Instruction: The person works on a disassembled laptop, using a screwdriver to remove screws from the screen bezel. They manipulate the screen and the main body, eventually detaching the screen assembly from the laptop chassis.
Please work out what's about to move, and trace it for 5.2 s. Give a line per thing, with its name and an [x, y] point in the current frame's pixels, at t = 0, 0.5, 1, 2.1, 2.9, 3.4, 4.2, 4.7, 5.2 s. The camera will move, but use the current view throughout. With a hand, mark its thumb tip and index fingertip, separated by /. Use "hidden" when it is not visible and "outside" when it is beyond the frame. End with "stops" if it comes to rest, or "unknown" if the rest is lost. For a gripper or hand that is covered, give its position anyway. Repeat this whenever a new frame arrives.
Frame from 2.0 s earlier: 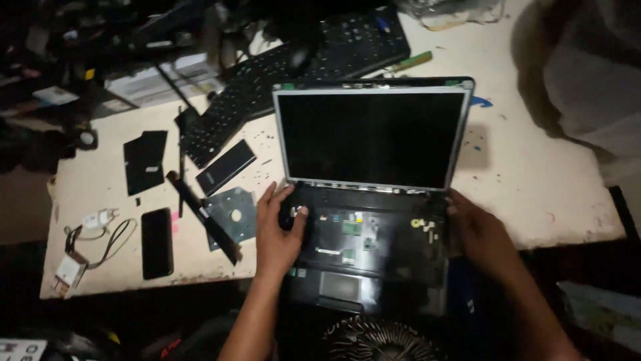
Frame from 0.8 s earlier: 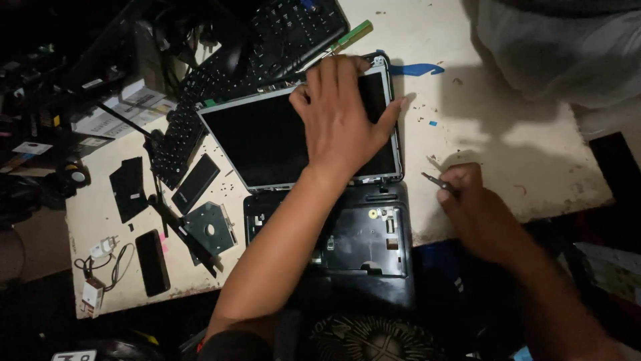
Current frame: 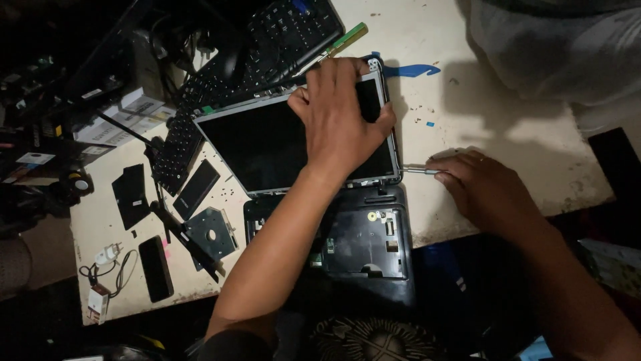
slim silver precision screwdriver: [436, 171] [436, 172] [437, 174] [420, 199] [425, 188] [428, 179] [427, 180] [436, 172] [427, 171]
right hand: [441, 179]/[431, 168] [441, 179]/[430, 168] [440, 182]/[426, 167] [425, 215]/[417, 189] [430, 194]/[411, 176] [434, 185]/[413, 170] [431, 185]/[410, 169] [435, 179]/[434, 175] [422, 173]/[418, 177]

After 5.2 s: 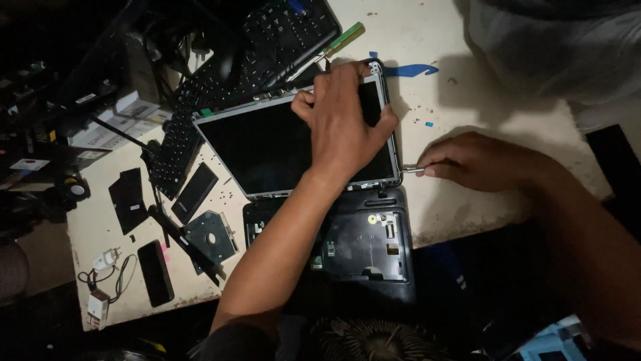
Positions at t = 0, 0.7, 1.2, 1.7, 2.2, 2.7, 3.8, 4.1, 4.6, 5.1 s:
slim silver precision screwdriver: [428, 169] [430, 167] [429, 167] [429, 168] [434, 168] [438, 169] [437, 170] [432, 169] [437, 172] [459, 153]
right hand: [423, 172]/[419, 176] [438, 169]/[446, 179] [429, 170]/[438, 167] [431, 173]/[442, 170] [432, 176]/[442, 165] [429, 180]/[437, 163] [431, 180]/[435, 165] [431, 175]/[440, 169] [436, 182]/[435, 169] [469, 168]/[453, 145]

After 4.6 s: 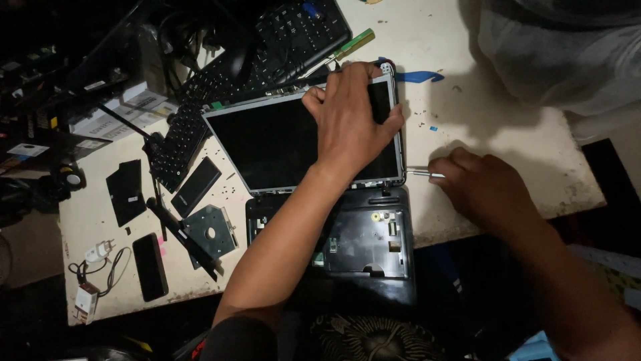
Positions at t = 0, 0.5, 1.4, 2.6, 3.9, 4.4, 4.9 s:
partly disassembled black laptop: [325, 189] [325, 188] [318, 193] [303, 206] [251, 209] [280, 227] [299, 223]
slim silver precision screwdriver: [439, 175] [461, 157] hidden [475, 170] [394, 104] [319, 92] [310, 94]
left hand: [399, 111]/[376, 78] [400, 107]/[376, 77] [371, 131]/[366, 83] [233, 214]/[210, 193] [192, 283]/[167, 255] [285, 335]/[232, 299] unknown
right hand: [437, 185]/[437, 172] [471, 171]/[455, 149] [469, 157]/[461, 143] [448, 165]/[471, 160] [361, 109]/[368, 105] [306, 97]/[318, 101] [300, 98]/[312, 101]

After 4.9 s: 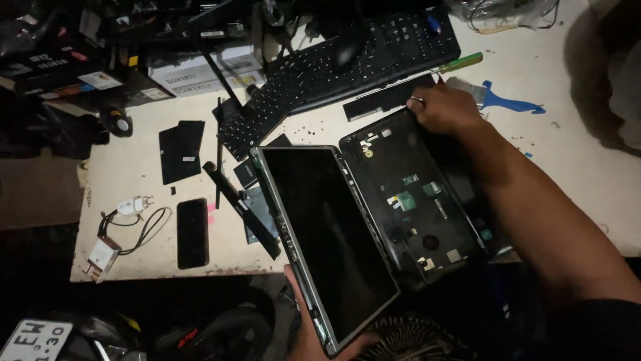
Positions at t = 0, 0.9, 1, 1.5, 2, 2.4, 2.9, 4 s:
partly disassembled black laptop: [369, 221] [376, 221] [376, 221] [386, 228] [371, 225] [371, 218] [370, 219] [363, 240]
slim silver precision screwdriver: [418, 99] [549, 220] [552, 219] [527, 232] hidden hidden hidden [513, 208]
right hand: [410, 101]/[413, 107] [529, 212]/[523, 206] [531, 212]/[523, 201] [528, 222]/[502, 195] [530, 252]/[528, 240] [515, 248]/[527, 224] [515, 247]/[526, 224] [489, 208]/[490, 190]

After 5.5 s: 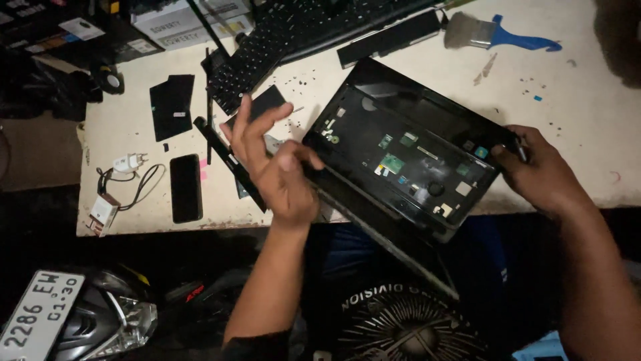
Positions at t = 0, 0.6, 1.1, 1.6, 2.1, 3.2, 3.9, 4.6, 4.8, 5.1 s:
partly disassembled black laptop: [381, 186] [375, 185] [365, 188] [365, 187] [382, 134] [405, 128] [377, 120] [400, 111] [402, 112] [397, 114]
slim silver precision screwdriver: [522, 149] hidden hidden [539, 107] [549, 26] [530, 44] [481, 31] [478, 166] [476, 212] [481, 213]
left hand: [281, 154]/[318, 169] [255, 161]/[260, 136] [246, 188]/[228, 169] [252, 200]/[214, 178] [278, 198]/[242, 170] [392, 228]/[411, 214] [396, 200]/[415, 188] [401, 199]/[394, 207] [397, 200]/[394, 204] [391, 200]/[399, 199]
right hand: [498, 146]/[501, 131] [495, 149]/[504, 134] [492, 129]/[496, 116] [502, 104]/[511, 95] [515, 23]/[530, 6] [496, 43]/[520, 1] [457, 36]/outside [489, 208]/[462, 180] [471, 218]/[446, 200] [469, 206]/[444, 184]

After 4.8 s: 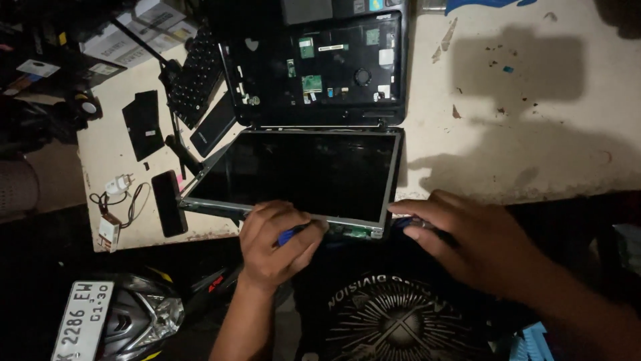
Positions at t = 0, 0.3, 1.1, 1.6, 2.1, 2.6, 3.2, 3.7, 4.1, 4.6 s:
partly disassembled black laptop: [320, 127] [319, 128] [317, 128] [318, 128] [316, 127] [315, 127] [307, 129] [305, 130] stops
slim silver precision screwdriver: [421, 224] [426, 223] [441, 222] [443, 227] [434, 226] [447, 227] [434, 216] [459, 218] stops
right hand: [412, 232]/[391, 210] [408, 220]/[386, 194] [442, 234]/[428, 214] [447, 238]/[433, 220] [443, 238]/[426, 219] [435, 235]/[424, 220] [440, 230]/[430, 213] [455, 228]/[459, 210] [477, 221]/[496, 196] [481, 221]/[507, 193]

